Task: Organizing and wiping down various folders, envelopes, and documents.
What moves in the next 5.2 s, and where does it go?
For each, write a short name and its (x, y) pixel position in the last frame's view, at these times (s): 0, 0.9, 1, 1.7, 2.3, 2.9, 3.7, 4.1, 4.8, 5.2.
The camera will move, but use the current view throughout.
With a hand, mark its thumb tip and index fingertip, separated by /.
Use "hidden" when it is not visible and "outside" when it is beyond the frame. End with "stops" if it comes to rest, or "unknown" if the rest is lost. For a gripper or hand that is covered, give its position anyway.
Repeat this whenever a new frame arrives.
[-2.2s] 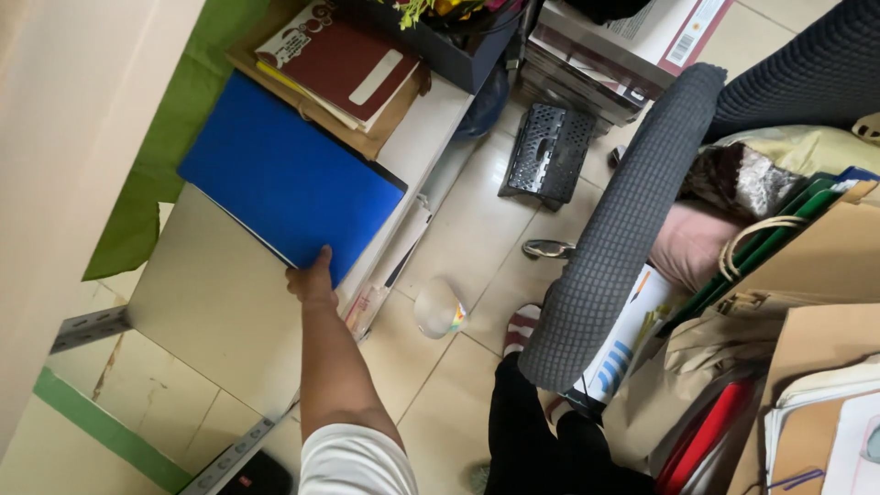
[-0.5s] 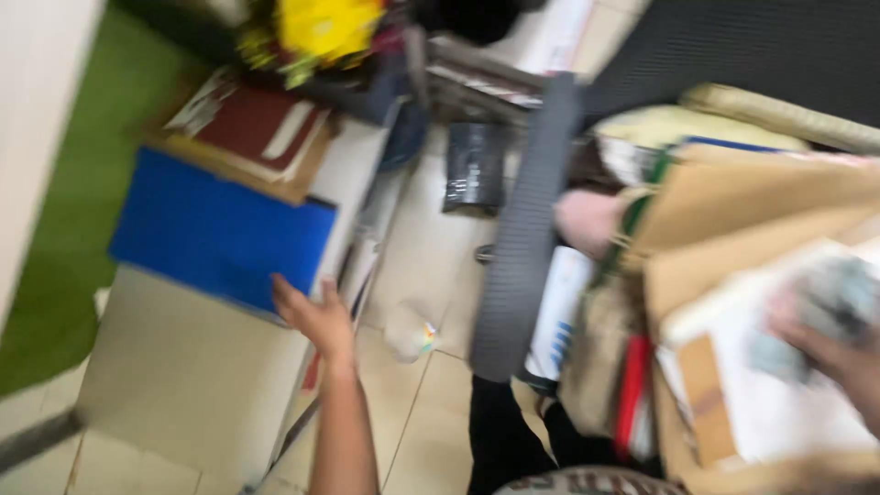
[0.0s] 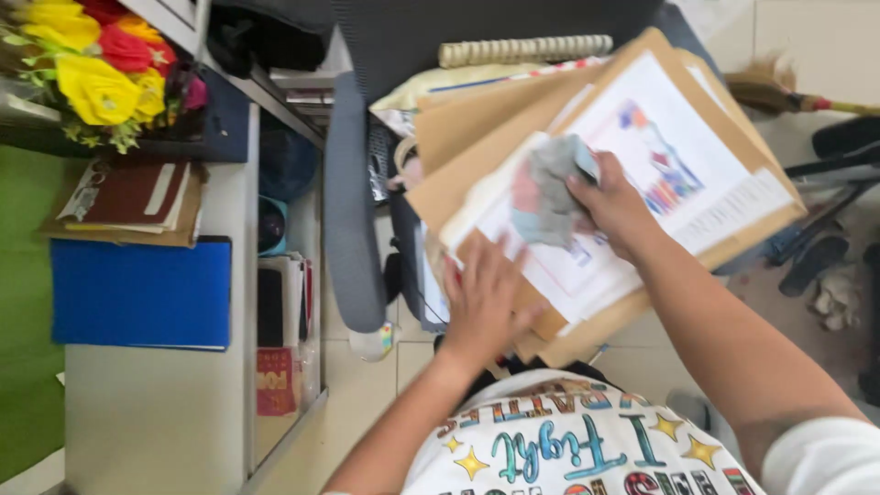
pink and grey cloth: (550, 190) (525, 145) (484, 177) (715, 100) (604, 139) (598, 141) (597, 139) (592, 147) (619, 125) (601, 144)
left hand: (536, 301)/(518, 250) (518, 286)/(493, 227) (518, 285)/(494, 231) (518, 280)/(501, 225) (492, 335)/(469, 324) (497, 327)/(472, 314) (439, 325)/(468, 328) (439, 327)/(469, 320) (417, 272)/(392, 272) (534, 292)/(511, 228)
right hand: (566, 183)/(578, 165) (534, 201)/(523, 182) (518, 207)/(493, 195) (624, 175)/(640, 129) (558, 230)/(571, 170) (555, 231)/(566, 172) (555, 231)/(566, 168) (554, 238)/(565, 176) (558, 195)/(583, 142) (557, 223)/(573, 169)

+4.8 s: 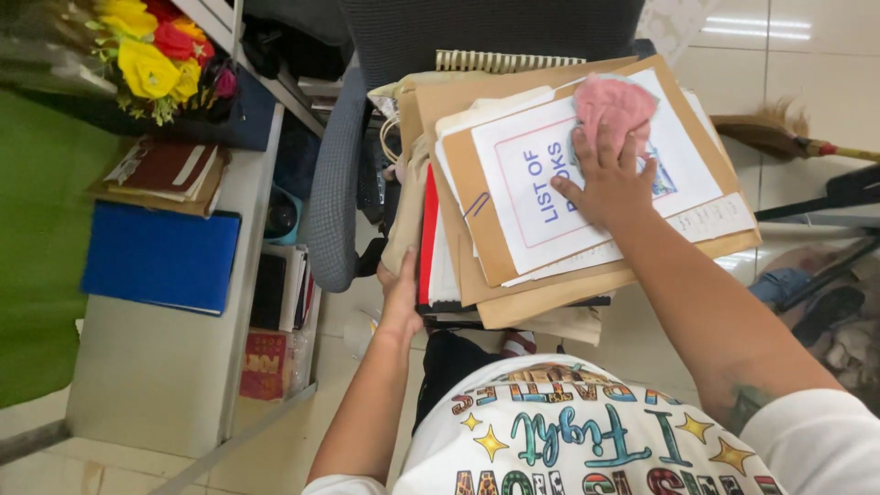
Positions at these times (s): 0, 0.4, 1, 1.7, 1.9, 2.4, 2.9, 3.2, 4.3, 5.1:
pink and grey cloth: (615, 113) (598, 132) (679, 171) (731, 218) (639, 248) (619, 280) (633, 278) (647, 269) (671, 222) (718, 173)
stack of brown folders and papers labeled LIST OF BOOKS: (577, 176) (577, 176) (577, 176) (597, 159) (600, 154) (605, 179) (603, 169) (599, 171) (581, 152) (576, 136)
left hand: (410, 248)/(390, 252) (522, 274)/(503, 208) (517, 303)/(527, 219) (505, 239)/(515, 217) (505, 230)/(510, 211) (503, 271)/(510, 229) (499, 244)/(501, 223) (492, 240)/(498, 219) (498, 145)/(448, 73) (508, 159)/(486, 111)
right hand: (553, 180)/(580, 130) (551, 209)/(570, 158) (633, 231)/(646, 190) (743, 221)/(736, 218) (680, 216)/(646, 210) (625, 240)/(610, 233) (659, 276)/(641, 268) (651, 262)/(630, 251) (631, 235)/(634, 205) (675, 164)/(693, 144)

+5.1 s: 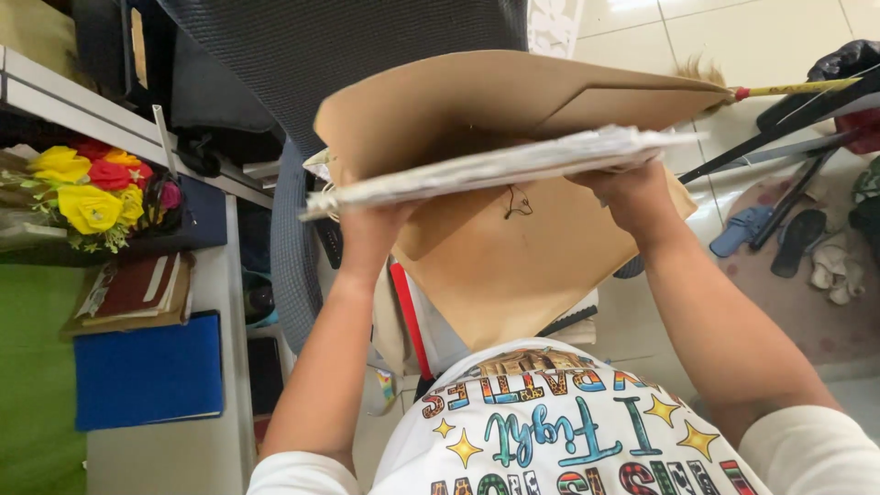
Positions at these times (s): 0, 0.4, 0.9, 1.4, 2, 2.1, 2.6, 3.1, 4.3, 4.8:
pink and grey cloth: (619, 165) (635, 162) (665, 167) (658, 164) (659, 73) (613, 108) (553, 184) (530, 243) (388, 266) (389, 267)
stack of brown folders and papers labeled LIST OF BOOKS: (495, 154) (490, 148) (521, 144) (527, 133) (496, 69) (457, 99) (442, 129) (440, 216) (273, 280) (171, 387)
left hand: (423, 193)/(391, 154) (429, 183)/(316, 166) (442, 183)/(399, 145) (427, 165)/(349, 106) (420, 241)/(366, 212) (414, 241)/(387, 203) (366, 254)/(348, 215) (382, 284)/(372, 260) (297, 378)/(298, 356) (226, 411)/(223, 403)
right hand: (579, 165)/(590, 144) (578, 183)/(606, 142) (599, 194)/(608, 154) (605, 187)/(612, 128) (592, 91)/(598, 62) (570, 119)/(558, 101) (545, 189)/(514, 153) (516, 221)/(505, 221) (414, 274)/(366, 275) (423, 272)/(366, 272)

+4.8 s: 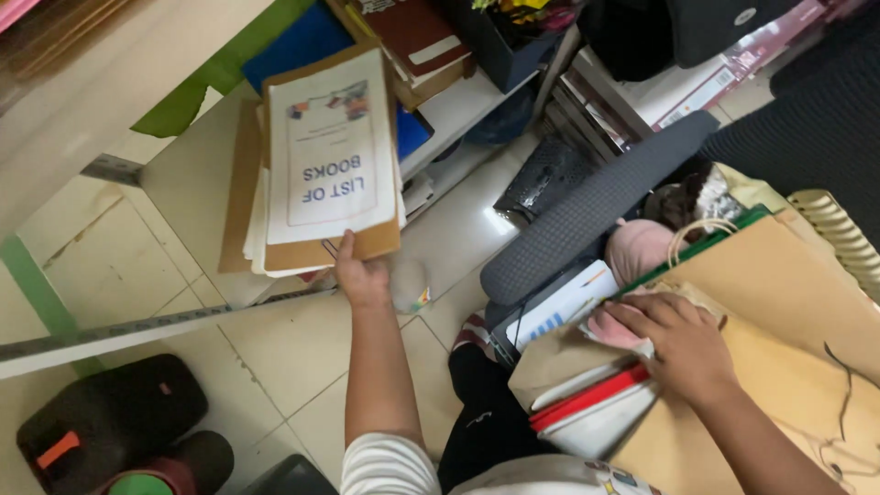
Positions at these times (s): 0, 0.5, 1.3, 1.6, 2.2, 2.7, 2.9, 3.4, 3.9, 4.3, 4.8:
pink and grey cloth: (630, 322) (617, 340) (615, 345) (616, 334) (789, 329) outside (729, 391) (763, 430) outside (693, 444) outside
stack of brown folders and papers labeled LIST OF BOOKS: (327, 158) (304, 128) (321, 108) (326, 125) stops
left hand: (350, 231)/(347, 218) (338, 173)/(315, 175) (317, 212)/(334, 221) (344, 195)/(319, 208) (698, 401)/(730, 357) (669, 386)/(698, 345) (652, 362)/(685, 333) (686, 373)/(705, 331) (731, 347)/(724, 329) (705, 355)/(745, 344) (715, 388)/(713, 330)
right hand: (650, 360)/(609, 302) (644, 375)/(596, 313) (642, 385)/(606, 322) (630, 369)/(605, 309) (757, 360)/(799, 329) outside (734, 419)/(750, 394) (746, 439)/(771, 419) (827, 454)/(846, 440) (689, 476)/(672, 446) outside

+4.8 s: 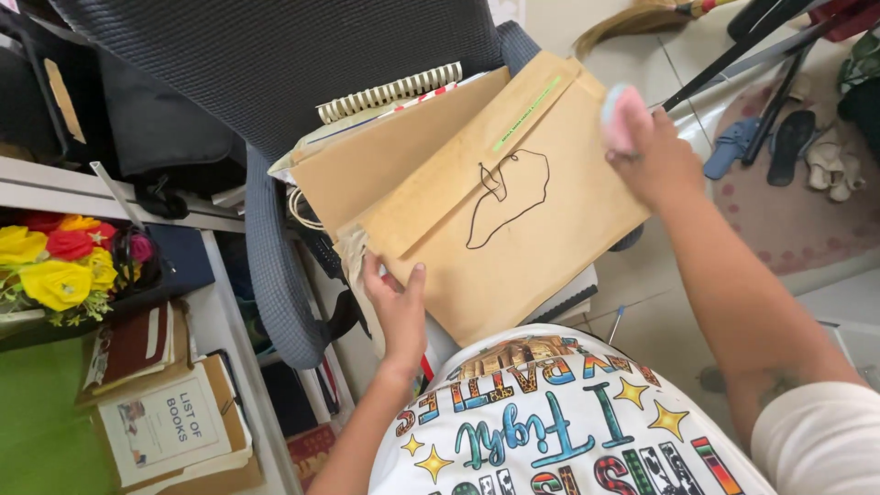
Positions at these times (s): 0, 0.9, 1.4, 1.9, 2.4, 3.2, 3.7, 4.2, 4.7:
pink and grey cloth: (623, 121) (626, 100) (629, 84) (438, 223) (569, 126) (660, 86) (516, 87) (375, 225) (270, 327)
large tan envelope with string tie: (512, 195) (552, 124) (556, 237) (528, 233) (459, 188) (478, 135) (420, 230) (353, 301) (244, 422)
left hand: (421, 268)/(376, 248) (352, 250)/(310, 216) (389, 319)/(387, 295) (409, 300)/(346, 254) (360, 222)/(330, 186) (322, 210)/(311, 187) (256, 319)/(279, 286) (314, 443)/(327, 406) outside
right hand: (611, 162)/(628, 113) (717, 33)/(700, 15) (636, 81)/(611, 59) (426, 253)/(442, 250) (610, 167)/(548, 134) (602, 107)/(618, 60) (489, 130)/(477, 91) (285, 177)/(271, 206) (238, 286)/(245, 317)

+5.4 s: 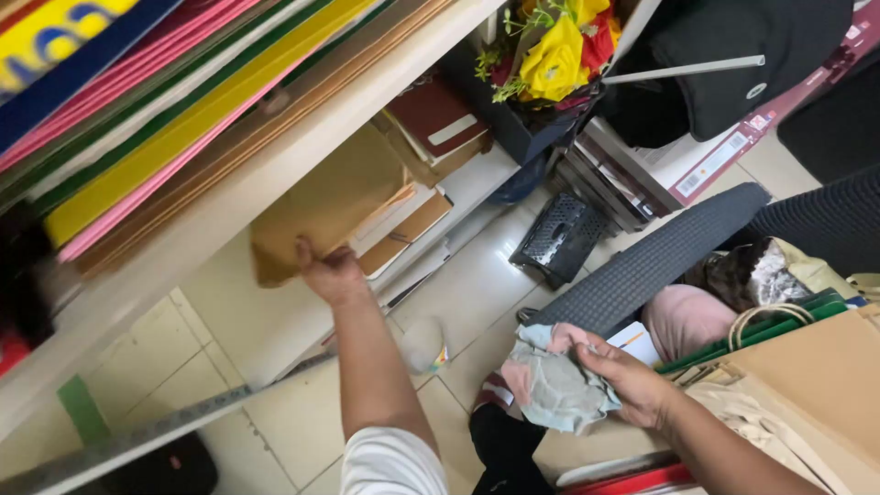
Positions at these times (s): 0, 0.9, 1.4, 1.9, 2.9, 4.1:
pink and grey cloth: (555, 377) (749, 333) outside outside outside outside
large tan envelope with string tie: (327, 199) (323, 180) stops
white spiral-bound documents with red-edged folder: (633, 480) (633, 480) (633, 480) (633, 480) (648, 471) (595, 419)
left hand: (300, 242)/(296, 228) (559, 347)/(533, 313) (669, 494)/(682, 437) (662, 468)/(684, 415) (675, 465)/(692, 407) (572, 403)/(537, 355)
right hand: (579, 345)/(554, 343) (782, 379)/(792, 342) outside outside outside outside

